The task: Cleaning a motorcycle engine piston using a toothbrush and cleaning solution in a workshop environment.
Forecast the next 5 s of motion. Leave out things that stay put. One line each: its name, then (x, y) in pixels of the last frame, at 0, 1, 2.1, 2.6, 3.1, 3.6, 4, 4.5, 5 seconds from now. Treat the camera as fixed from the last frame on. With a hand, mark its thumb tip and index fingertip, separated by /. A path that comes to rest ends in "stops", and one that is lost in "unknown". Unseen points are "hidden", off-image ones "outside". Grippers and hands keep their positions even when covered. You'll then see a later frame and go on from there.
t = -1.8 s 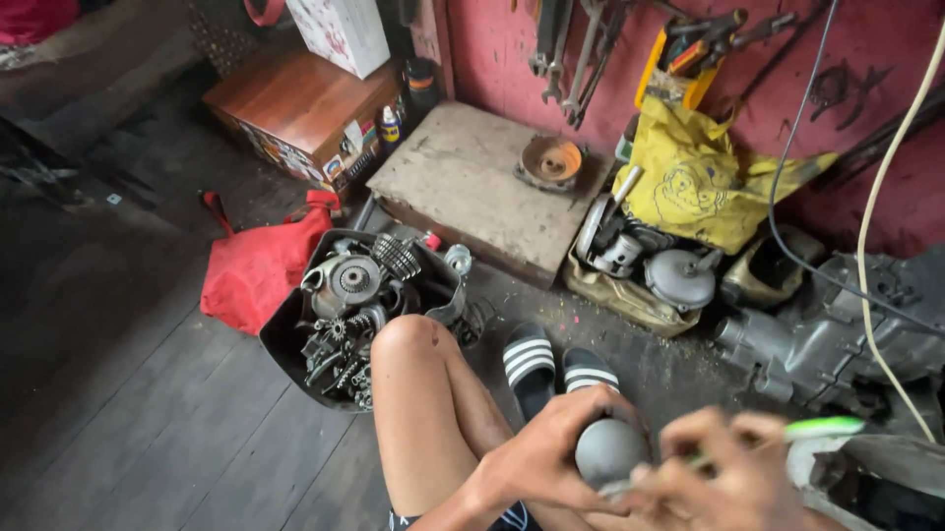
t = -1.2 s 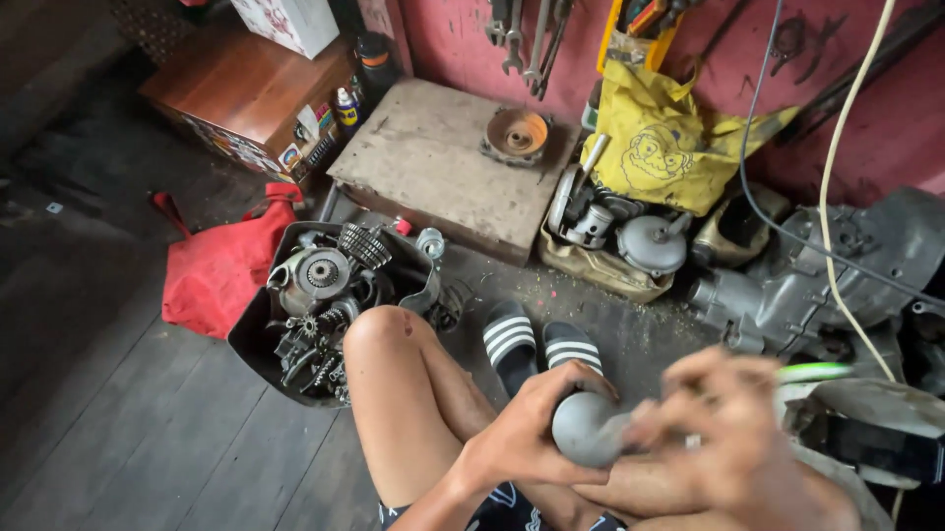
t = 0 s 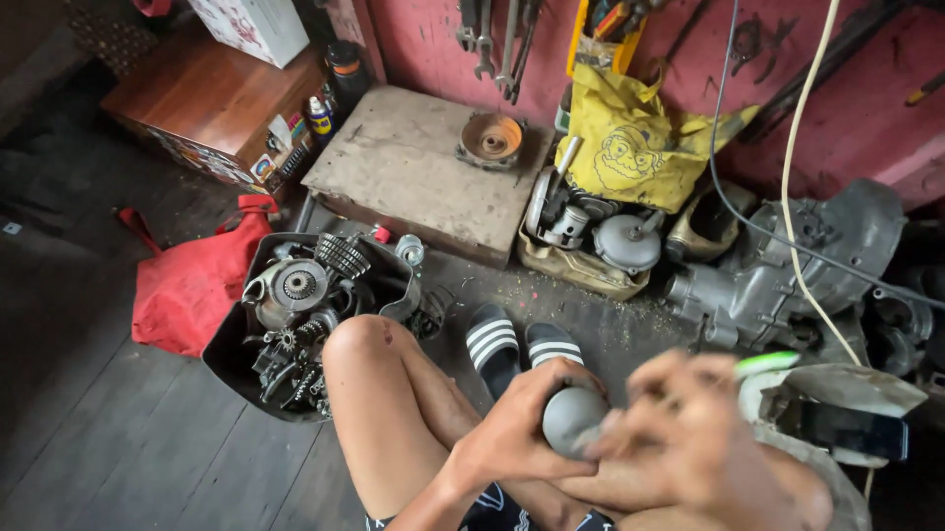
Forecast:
green and white toothbrush: (691, 389) (698, 386) (671, 419) (672, 417) (681, 405) (680, 399) (678, 417) (672, 423) (691, 407)
left hand: (591, 465)/(595, 394) (590, 470)/(591, 396) (597, 474)/(598, 407) (597, 461)/(598, 404) (603, 451)/(599, 403) (604, 441)/(595, 399) (599, 481)/(596, 412) stops
right hand: (615, 444)/(605, 444) (615, 444)/(626, 422) (584, 482)/(607, 465) (583, 478)/(608, 463) (584, 452)/(602, 460) (598, 431)/(594, 445) (591, 470)/(607, 452) (585, 473)/(604, 458) (610, 449)/(616, 437)

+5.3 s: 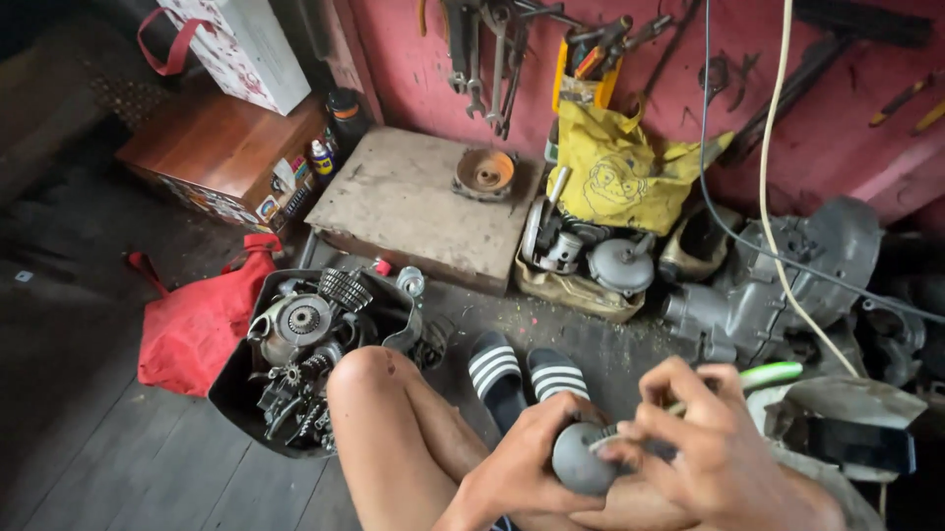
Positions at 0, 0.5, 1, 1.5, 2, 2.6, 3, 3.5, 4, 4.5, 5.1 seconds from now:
grey metal piston: (585, 459) (589, 474) (580, 475) (584, 475) (597, 479) (584, 469) (582, 462) (575, 458) stops
green and white toothbrush: (694, 401) (695, 419) (666, 432) (669, 432) (687, 411) (684, 433) (708, 402) (702, 410) (692, 416) (682, 432) (695, 400)
left hand: (596, 501)/(597, 426) (602, 513)/(602, 444) (599, 502)/(603, 452) (600, 507)/(611, 452) (609, 511)/(608, 448) (599, 506)/(604, 442) (593, 500)/(595, 427) (589, 497)/(589, 428) (586, 504)/(586, 433) (587, 492)/(587, 433) (590, 492)/(585, 422)
right hand: (612, 459)/(628, 439) (614, 468)/(600, 477) (578, 500)/(603, 481) (587, 503)/(608, 487) (606, 472)/(611, 464) (601, 485)/(611, 477) (626, 454)/(638, 432) (620, 460)/(628, 450) (612, 466)/(628, 454) (611, 475)/(628, 464) (615, 459)/(611, 449)

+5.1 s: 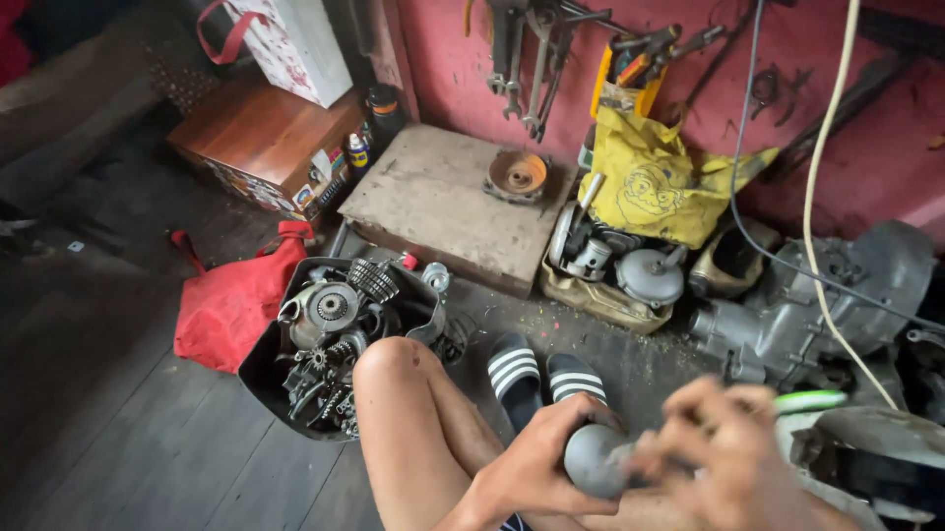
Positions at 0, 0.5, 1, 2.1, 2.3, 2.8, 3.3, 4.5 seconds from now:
green and white toothbrush: (729, 419) (720, 429) (732, 435) (696, 449) (688, 451) (680, 453) (688, 450) (672, 438)
left hand: (613, 502)/(613, 431) (602, 500)/(608, 432) (602, 505)/(608, 436) (620, 496)/(614, 438) (613, 504)/(611, 436) (615, 502)/(612, 435) (623, 508)/(614, 440) (613, 509)/(605, 451)
right hand: (641, 472)/(637, 461) (634, 475)/(652, 461) (642, 484)/(654, 463) (596, 495)/(627, 483) (606, 495)/(627, 484) (587, 507)/(619, 493) (594, 496)/(621, 485) (590, 499)/(607, 487)

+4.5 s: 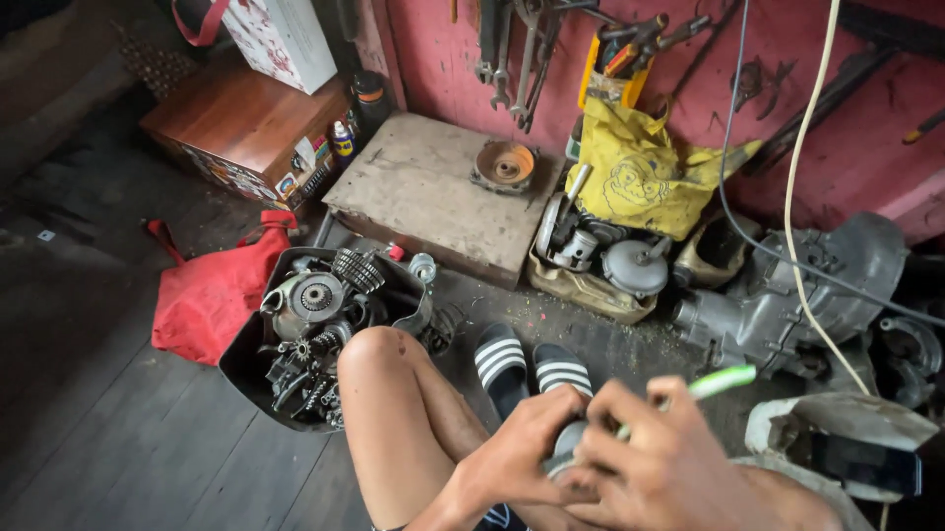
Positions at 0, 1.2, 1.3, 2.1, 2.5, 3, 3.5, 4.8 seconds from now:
grey metal piston: (569, 444) (567, 437) (566, 443) (573, 424) (559, 421) (553, 413) (521, 381) (523, 398)
green and white toothbrush: (650, 414) (671, 393) (683, 398) (680, 406) (674, 409) (676, 404) (605, 440) (611, 424)
left hand: (593, 486)/(585, 431) (586, 464)/(583, 408) (584, 478)/(588, 412) (580, 455)/(593, 390) (585, 460)/(578, 395) (565, 452)/(566, 383) (539, 414)/(521, 347) (534, 422)/(524, 366)
right hand: (571, 477)/(587, 465) (567, 483)/(583, 453) (568, 484)/(583, 452) (588, 457)/(550, 480) (603, 461)/(604, 437) (603, 440)/(611, 416) (565, 412)/(565, 409) (573, 410)/(560, 403)

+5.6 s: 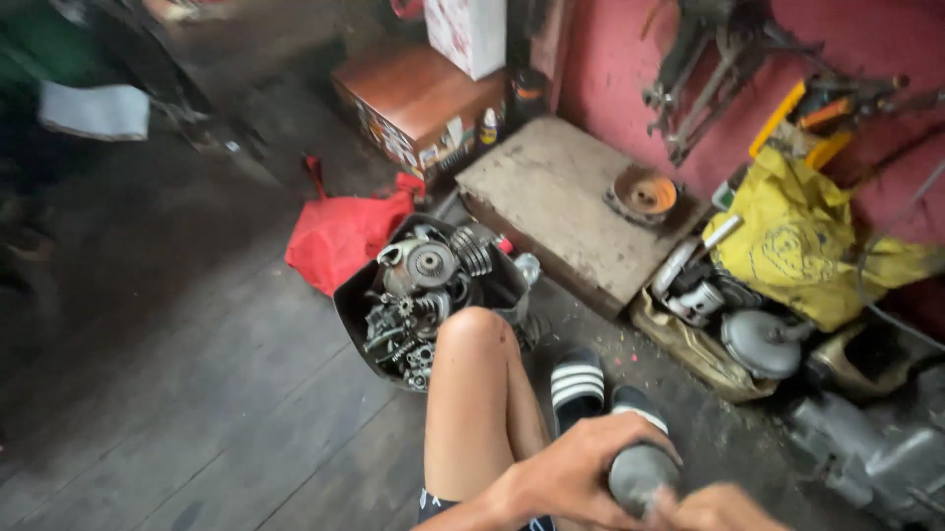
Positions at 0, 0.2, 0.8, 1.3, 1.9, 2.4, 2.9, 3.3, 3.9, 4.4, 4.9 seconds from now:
grey metal piston: (642, 481) (648, 497) (663, 494) (671, 493) (674, 508) (684, 511) (688, 509) (694, 504) (682, 493) (692, 496) (693, 501)
green and white toothbrush: (659, 504) (782, 513) (782, 480) (800, 485) (794, 497) (798, 502) (806, 493) (869, 485) (804, 507) (818, 523) (850, 523)
left hand: (635, 521)/(667, 458) outside/(669, 471) outside/(692, 464) (676, 529)/(697, 465) outside/(706, 482) outside/(712, 489) outside/(714, 488) (697, 529)/(731, 470) (687, 527)/(720, 465) outside/(732, 475) outside/(732, 482)
right hand: (665, 505)/outside (703, 516)/(692, 509) (688, 514)/(715, 479) (706, 517)/(723, 498) outside/(702, 512) outside/(701, 517) outside/(713, 518) (728, 504)/(760, 491) (683, 524)/outside outside outside

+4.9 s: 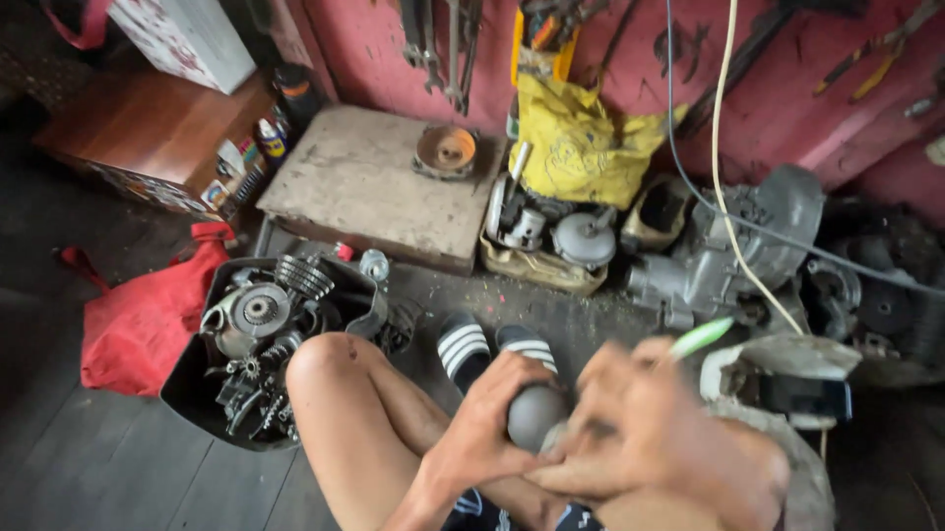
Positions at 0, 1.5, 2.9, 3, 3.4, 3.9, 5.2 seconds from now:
green and white toothbrush: (641, 375) (653, 347) (604, 369) (633, 339) (602, 372) (627, 363) (644, 345)
left hand: (562, 450)/(558, 387) (563, 442)/(551, 383) (553, 428)/(539, 378) (549, 428)/(537, 374) (557, 441)/(538, 379) (555, 432)/(538, 382) (551, 430)/(538, 376)
right hand: (549, 461)/(566, 439) (581, 413)/(595, 389) (528, 460)/(548, 428) (562, 403)/(582, 378) (538, 447)/(544, 429) (565, 433)/(577, 410) (576, 409)/(592, 384)

